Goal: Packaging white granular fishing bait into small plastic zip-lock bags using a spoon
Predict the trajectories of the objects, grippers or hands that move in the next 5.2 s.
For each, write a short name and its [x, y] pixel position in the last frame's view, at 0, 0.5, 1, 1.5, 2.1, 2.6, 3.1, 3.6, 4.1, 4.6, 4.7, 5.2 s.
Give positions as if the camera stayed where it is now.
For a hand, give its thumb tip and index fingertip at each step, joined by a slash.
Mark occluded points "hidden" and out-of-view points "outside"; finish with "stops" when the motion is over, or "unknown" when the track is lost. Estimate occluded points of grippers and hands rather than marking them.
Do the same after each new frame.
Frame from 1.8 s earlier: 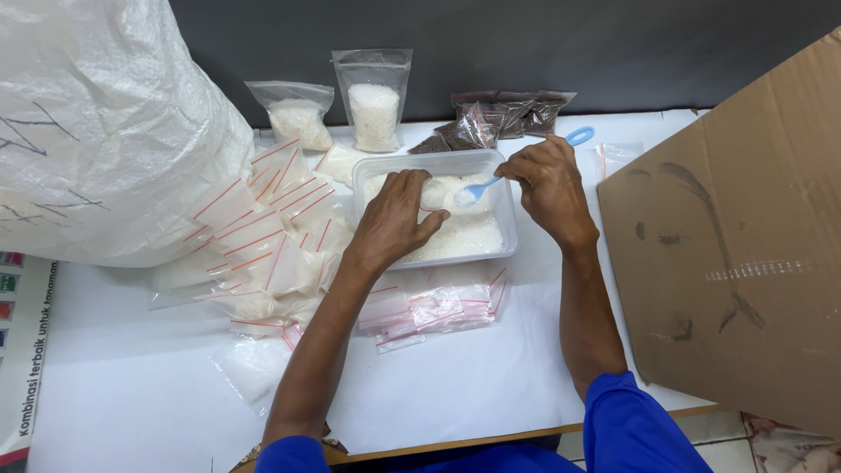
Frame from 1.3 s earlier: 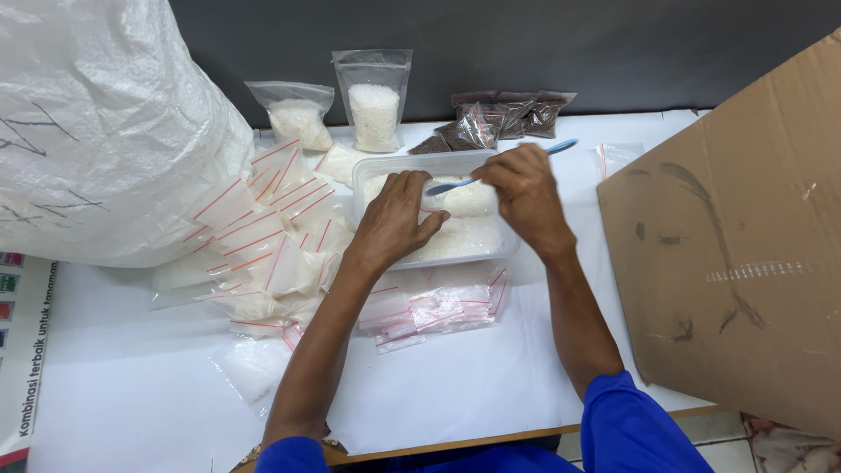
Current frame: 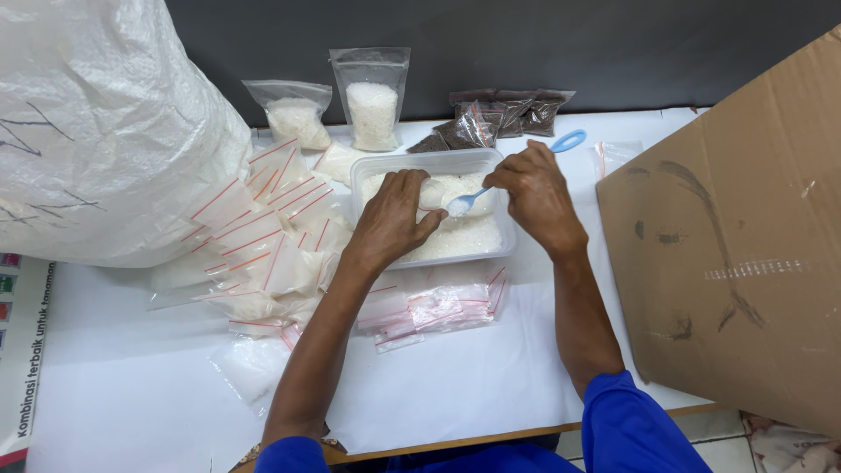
light blue plastic spoon: [514, 173] [501, 174] [501, 175] [489, 190] [524, 168] [510, 166] [494, 188] [498, 187] [526, 168] [521, 163] [520, 166] [492, 189]
right hand: [501, 178]/[486, 187] [489, 174]/[471, 182] [486, 182]/[470, 192] [476, 199]/[468, 212] [513, 170]/[497, 177] [495, 170]/[481, 174] [475, 196]/[469, 209] [489, 192]/[477, 203] [518, 169]/[497, 175] [509, 169]/[488, 171] [504, 169]/[486, 176] [478, 198]/[469, 210]

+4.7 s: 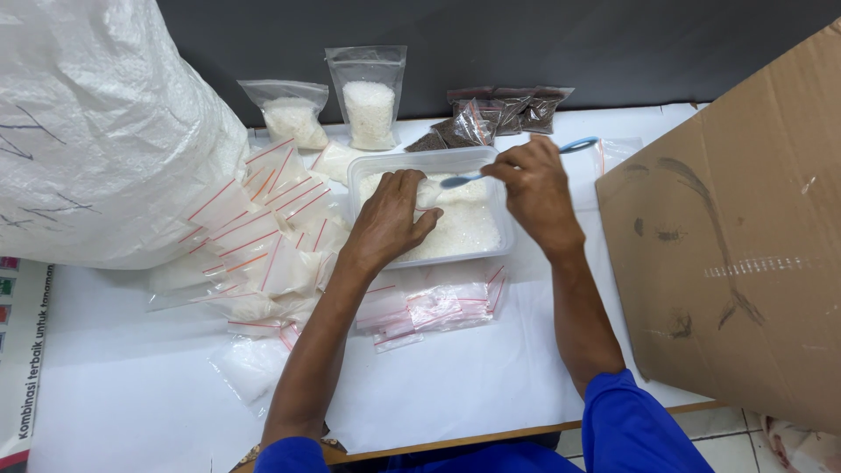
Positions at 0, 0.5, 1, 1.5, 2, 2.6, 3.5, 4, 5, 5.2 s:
light blue plastic spoon: [518, 164] [490, 188] [493, 186] [522, 168] [521, 161] [484, 191] [508, 168] [514, 166] [486, 190] [487, 188]
right hand: [502, 167]/[484, 174] [476, 197]/[467, 209] [482, 193]/[473, 203] [511, 171]/[494, 178] [507, 165]/[488, 170] [470, 203]/[465, 216] [495, 170]/[479, 176] [497, 173]/[483, 179] [471, 198]/[463, 211] [474, 198]/[467, 210]

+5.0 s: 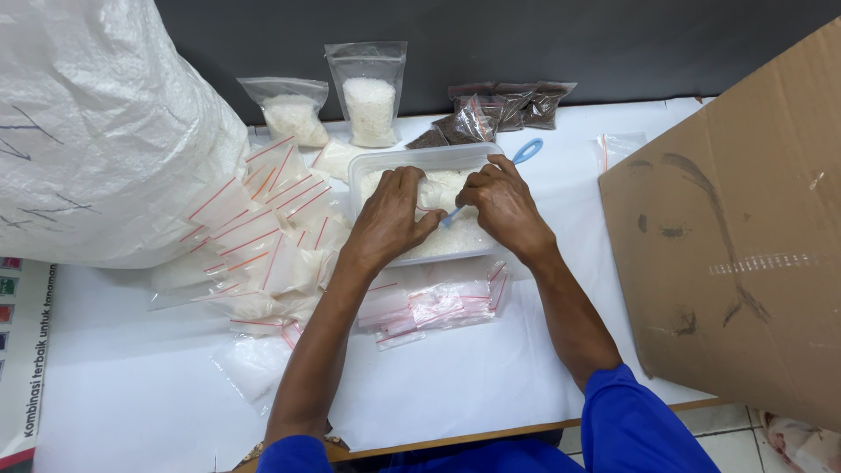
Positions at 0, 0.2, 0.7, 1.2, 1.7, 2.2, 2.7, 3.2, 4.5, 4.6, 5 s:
light blue plastic spoon: [488, 187] [489, 184] [509, 173] [500, 169] [519, 164] [480, 189] [485, 170] stops
small red-striped zip-lock bag: [428, 193] [428, 194] [427, 195] [427, 195] [427, 194] [428, 194] [424, 198] [432, 188] [442, 182] stops
left hand: [438, 215]/[422, 181] [436, 214]/[421, 180] [436, 215]/[421, 181] [436, 214]/[422, 182] [435, 214]/[421, 181] [435, 213]/[422, 181] [432, 219]/[422, 182] [447, 210]/[424, 165] [440, 185]/[444, 183] [439, 185]/[442, 184] [434, 185]/[434, 187]
right hand: [472, 195]/[465, 208] [476, 195]/[468, 207] [499, 179]/[486, 192] [487, 171]/[468, 176] [506, 171]/[489, 178] [460, 197]/[454, 197] [424, 215]/[425, 211] [460, 179]/[451, 186] [458, 182]/[454, 174] [459, 181]/[455, 174] [461, 181]/[461, 171]

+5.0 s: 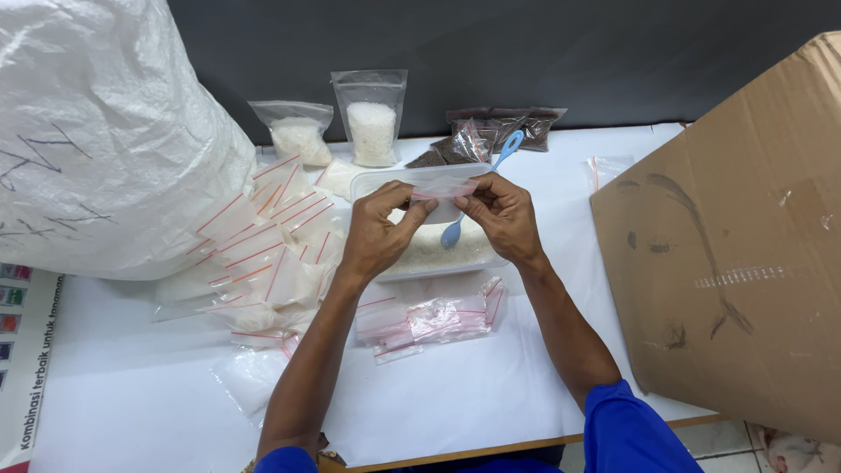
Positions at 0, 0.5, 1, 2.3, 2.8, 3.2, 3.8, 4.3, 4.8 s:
small red-striped zip-lock bag: [442, 201] [442, 204] [442, 204] [444, 212] [444, 214] [439, 219] [416, 214] [261, 247] [219, 219]
left hand: [432, 201]/[432, 203] [433, 202]/[435, 201] [431, 198]/[437, 196] [436, 205]/[442, 202] [439, 208]/[443, 208] [436, 206]/[439, 208] [398, 209]/[394, 213] [234, 253]/[234, 248] [188, 228]/[188, 227]
right hand: [458, 199]/[458, 189] [453, 200]/[454, 193] [460, 199]/[458, 192] [450, 206]/[448, 198] [448, 206]/[448, 200] [446, 208]/[443, 203] [443, 197]/[441, 199] [284, 216]/[281, 216] [229, 186]/[228, 184]

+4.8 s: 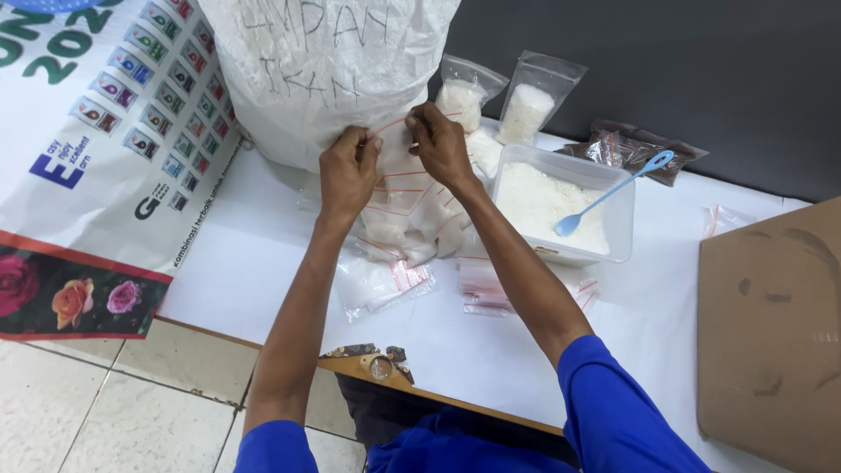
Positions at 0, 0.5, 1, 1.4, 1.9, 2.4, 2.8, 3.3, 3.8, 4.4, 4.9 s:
small red-striped zip-lock bag: hidden hidden hidden hidden hidden hidden hidden hidden [558, 308] [584, 311] [659, 212]
left hand: [374, 139]/[371, 140] [379, 147]/[378, 134] [380, 168]/[378, 160] [502, 292]/[502, 279] [532, 315]/[544, 298] [541, 302]/[539, 290] [541, 317]/[546, 312] [541, 301]/[539, 298] [541, 303]/[538, 300] [578, 311]/[579, 311] [637, 244]/[642, 245]
right hand: [411, 119]/[408, 117] [412, 119]/[409, 112] [470, 161]/[467, 144] [555, 281]/[550, 273] [565, 324]/[570, 317] [565, 323]/[569, 317] [572, 315]/[574, 303] [567, 315]/[577, 310] [563, 316]/[568, 306] [584, 319]/[587, 306] [642, 239]/[651, 222]

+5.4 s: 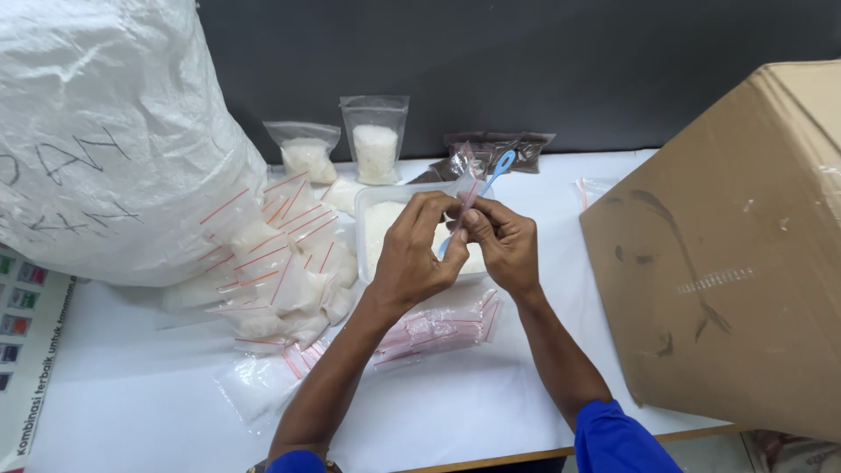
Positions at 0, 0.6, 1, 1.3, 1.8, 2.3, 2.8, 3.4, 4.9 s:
small red-striped zip-lock bag: [467, 192] [465, 182] [467, 189] [476, 200] [473, 198] [458, 197] [459, 213] [455, 229] [442, 224]
left hand: [460, 231]/[460, 208] [453, 215]/[457, 196] [461, 218]/[451, 198] [462, 218]/[454, 204] [451, 214]/[458, 201] [441, 216]/[442, 215] [459, 243]/[464, 179] [461, 248]/[454, 204] [448, 236]/[446, 181]
right hand: [465, 210]/[457, 195] [467, 214]/[469, 194] [459, 217]/[465, 204] [453, 223]/[454, 217] [454, 222]/[456, 216] [473, 211]/[466, 211] [467, 214]/[465, 213] [457, 225]/[462, 219] [438, 232]/[432, 225]

